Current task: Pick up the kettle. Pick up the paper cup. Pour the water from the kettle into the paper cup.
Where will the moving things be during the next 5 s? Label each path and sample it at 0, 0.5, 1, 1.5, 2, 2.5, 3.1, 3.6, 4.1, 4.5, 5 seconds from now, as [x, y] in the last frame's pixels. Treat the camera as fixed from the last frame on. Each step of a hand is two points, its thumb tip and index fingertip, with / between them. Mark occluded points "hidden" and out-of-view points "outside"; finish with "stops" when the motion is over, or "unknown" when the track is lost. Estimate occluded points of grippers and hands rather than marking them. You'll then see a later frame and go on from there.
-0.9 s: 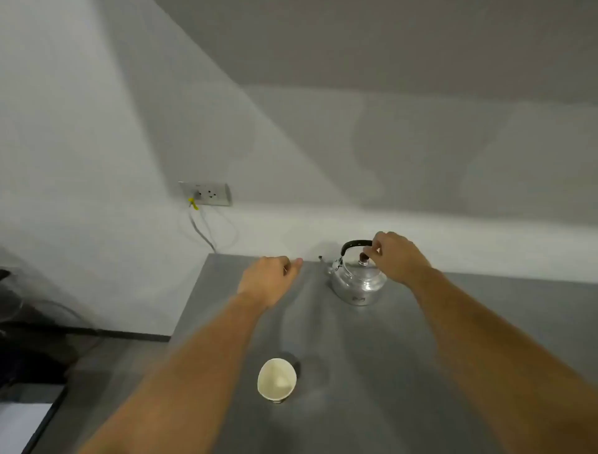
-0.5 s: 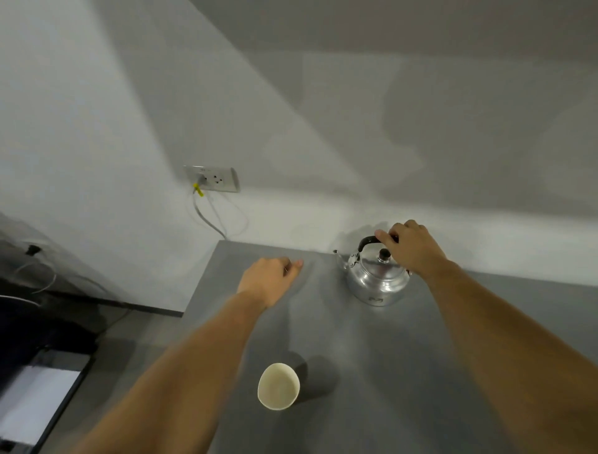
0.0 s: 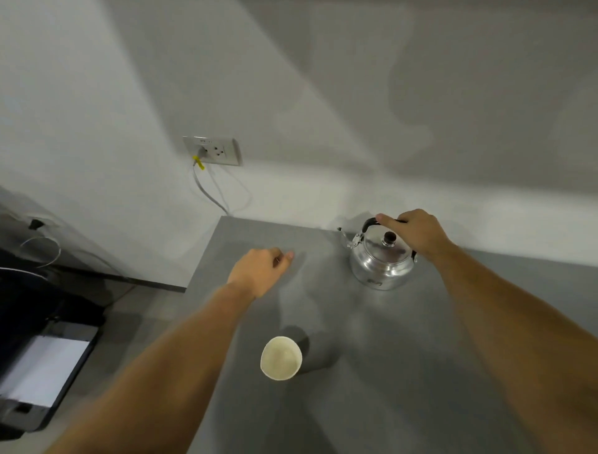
silver metal kettle with black handle: [382, 259] [376, 316] [362, 373] [353, 384] [350, 384] [352, 381] [355, 377] [360, 377] stops
left hand: [291, 251]/[274, 273] [253, 306]/[246, 326] [266, 386]/[269, 340] [295, 383]/[280, 345] stops
right hand: [377, 215]/[410, 234] [360, 265]/[393, 288] [322, 325]/[370, 338] [294, 341]/[342, 350] [284, 338]/[326, 346] [286, 340]/[321, 349] [286, 339]/[318, 346] [289, 338]/[317, 346] [291, 340]/[317, 346] [290, 339]/[315, 345] [285, 337]/[312, 344]

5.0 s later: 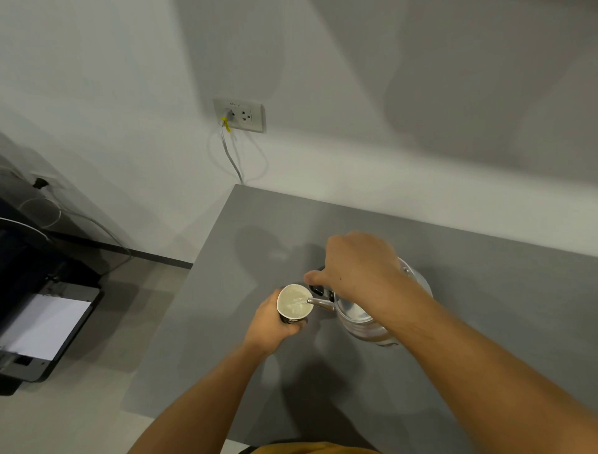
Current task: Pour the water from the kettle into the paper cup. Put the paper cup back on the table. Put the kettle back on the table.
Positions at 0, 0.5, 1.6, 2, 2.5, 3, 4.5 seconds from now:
silver metal kettle with black handle: [377, 303] [376, 303] [385, 311] [387, 327] [398, 332] [403, 278] [391, 220]
paper cup: [294, 303] [295, 303] [300, 288] [296, 300] stops
left hand: [307, 324]/[298, 295] [305, 325]/[297, 297] [313, 315]/[302, 288] [301, 328]/[296, 298] [304, 332]/[296, 291] [300, 250]/[298, 248] [330, 218]/[330, 212]
right hand: [312, 271]/[339, 273] [312, 273]/[340, 273] [372, 281]/[396, 300] [381, 291]/[404, 313] [390, 292]/[423, 319] [413, 226]/[436, 263] [405, 175]/[409, 194]

